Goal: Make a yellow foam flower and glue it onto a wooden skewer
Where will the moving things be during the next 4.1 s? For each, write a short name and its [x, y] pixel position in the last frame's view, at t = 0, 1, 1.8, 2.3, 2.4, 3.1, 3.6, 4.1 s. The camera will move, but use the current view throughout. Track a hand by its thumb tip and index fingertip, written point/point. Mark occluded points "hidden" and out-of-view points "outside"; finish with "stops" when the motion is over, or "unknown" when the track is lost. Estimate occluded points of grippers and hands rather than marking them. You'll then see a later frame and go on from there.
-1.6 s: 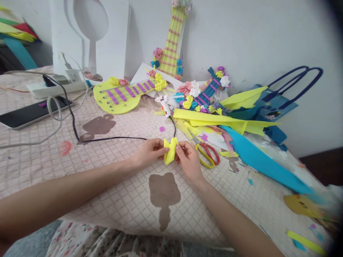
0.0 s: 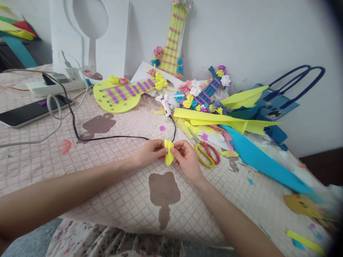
left hand: [172, 151]/[168, 153] [172, 150]/[169, 152] [167, 152]/[166, 148] [167, 151]/[167, 152] [166, 152]/[166, 152] [164, 153]/[165, 154] [162, 153]/[165, 154] [161, 154]/[166, 153]
right hand: [171, 148]/[174, 148] [172, 149]/[172, 149] [172, 154]/[168, 152] [169, 155]/[167, 155] [169, 155]/[167, 156] [168, 156]/[167, 156] stops

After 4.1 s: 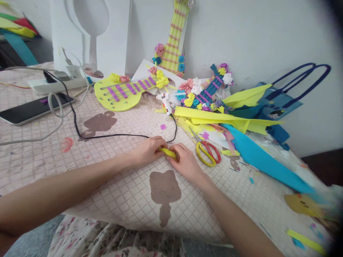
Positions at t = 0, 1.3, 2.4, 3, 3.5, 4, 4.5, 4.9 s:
folded yellow foam piece: [168, 152] [165, 150] [168, 152] [170, 144] [168, 145] [174, 143] [172, 147] [171, 149]
left hand: [162, 152]/[166, 151] [162, 151]/[166, 150] [163, 152]/[166, 151] [170, 150]/[167, 137] [171, 146]/[166, 146] [173, 147]/[175, 147] [173, 151]/[179, 149] [174, 152]/[179, 151]
right hand: [170, 157]/[169, 153] [170, 157]/[167, 144] [172, 156]/[169, 151] [173, 150]/[172, 149] [170, 150]/[170, 150] [173, 151]/[172, 149] [172, 155]/[172, 154] [170, 157]/[169, 154]

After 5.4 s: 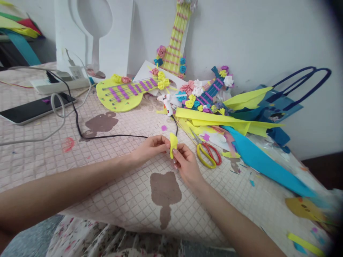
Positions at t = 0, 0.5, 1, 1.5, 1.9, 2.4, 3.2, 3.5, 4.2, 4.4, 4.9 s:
folded yellow foam piece: [173, 144] [170, 145] [170, 151] [171, 150] [172, 150] [170, 150] [169, 150] [169, 151] [172, 146] [173, 146] [174, 149]
left hand: [172, 146]/[169, 147] [174, 149]/[166, 147] [170, 157]/[165, 153] [168, 156]/[165, 154] [171, 153]/[168, 154] [167, 152]/[166, 153] [166, 152]/[166, 153] [166, 153]/[165, 153] [171, 151]/[168, 150] [173, 150]/[169, 149] [175, 154]/[171, 153]
right hand: [174, 150]/[174, 150] [169, 152]/[170, 153] [169, 155]/[169, 151] [171, 153]/[172, 153] [172, 152]/[175, 152] [172, 151]/[173, 152] [175, 149]/[173, 150] [177, 147]/[173, 150] [169, 154]/[171, 148] [169, 154]/[173, 145] [167, 155]/[167, 155]

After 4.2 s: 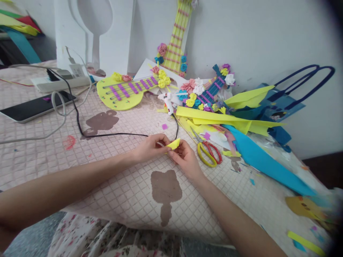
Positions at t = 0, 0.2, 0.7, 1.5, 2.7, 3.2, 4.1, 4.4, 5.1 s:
folded yellow foam piece: [173, 144] [174, 144] [175, 147] [172, 141] [172, 141] [173, 146] [172, 149] stops
left hand: [172, 149]/[169, 149] [173, 149]/[170, 148] [175, 152]/[172, 151] [173, 146]/[169, 145] [170, 145]/[166, 147] [170, 150]/[166, 150] [168, 153]/[167, 153] [165, 152]/[166, 153] [167, 151]/[166, 152]
right hand: [170, 152]/[172, 146] [170, 152]/[173, 143] [167, 154]/[167, 154] [171, 151]/[171, 151] [173, 150]/[172, 148] [182, 144]/[181, 138] [171, 153]/[172, 143] [172, 153]/[172, 152] [173, 152]/[172, 149]

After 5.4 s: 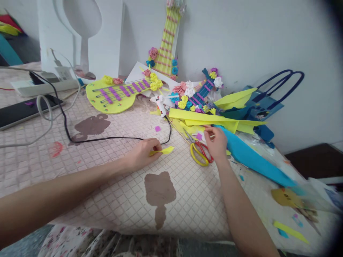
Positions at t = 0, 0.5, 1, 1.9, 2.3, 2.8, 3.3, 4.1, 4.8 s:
small roll of clear tape: hidden hidden hidden hidden [189, 133] [171, 143] [170, 144] [170, 149] [172, 158]
left hand: [160, 153]/[160, 154] [160, 152]/[159, 152] [161, 152]/[160, 152] [161, 153]/[160, 153] [163, 151]/[162, 152] [164, 153]/[164, 152] [164, 151]/[165, 151] [165, 157]/[164, 156] [167, 158]/[164, 158]
right hand: [206, 133]/[204, 133] [214, 141]/[213, 137] [213, 141]/[212, 138] [215, 136]/[214, 137] [196, 133]/[191, 134] [180, 143]/[176, 145] [176, 147]/[174, 142] [177, 147]/[175, 146] [178, 146]/[177, 149]

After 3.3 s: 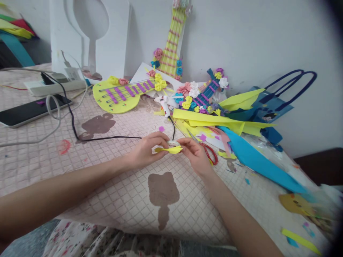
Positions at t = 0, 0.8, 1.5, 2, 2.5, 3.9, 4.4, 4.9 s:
folded yellow foam piece: [173, 150] [174, 154] [174, 155] [173, 156] [173, 157] [172, 152] [170, 149] [169, 145]
small roll of clear tape: [174, 144] [174, 149] [176, 158] [175, 159] [176, 160] [175, 157] [176, 154] [166, 158]
left hand: [168, 151]/[169, 151] [169, 157]/[168, 156] [171, 159]/[168, 158] [169, 158]/[168, 157] [168, 159]/[168, 158] [169, 156]/[167, 156] [169, 154]/[166, 154] [168, 149]/[164, 150]
right hand: [180, 148]/[178, 143] [181, 147]/[179, 146] [182, 147]/[181, 149] [183, 150]/[177, 149] [182, 150]/[178, 152] [184, 150]/[182, 147] [182, 149]/[182, 149] [173, 156]/[169, 157]

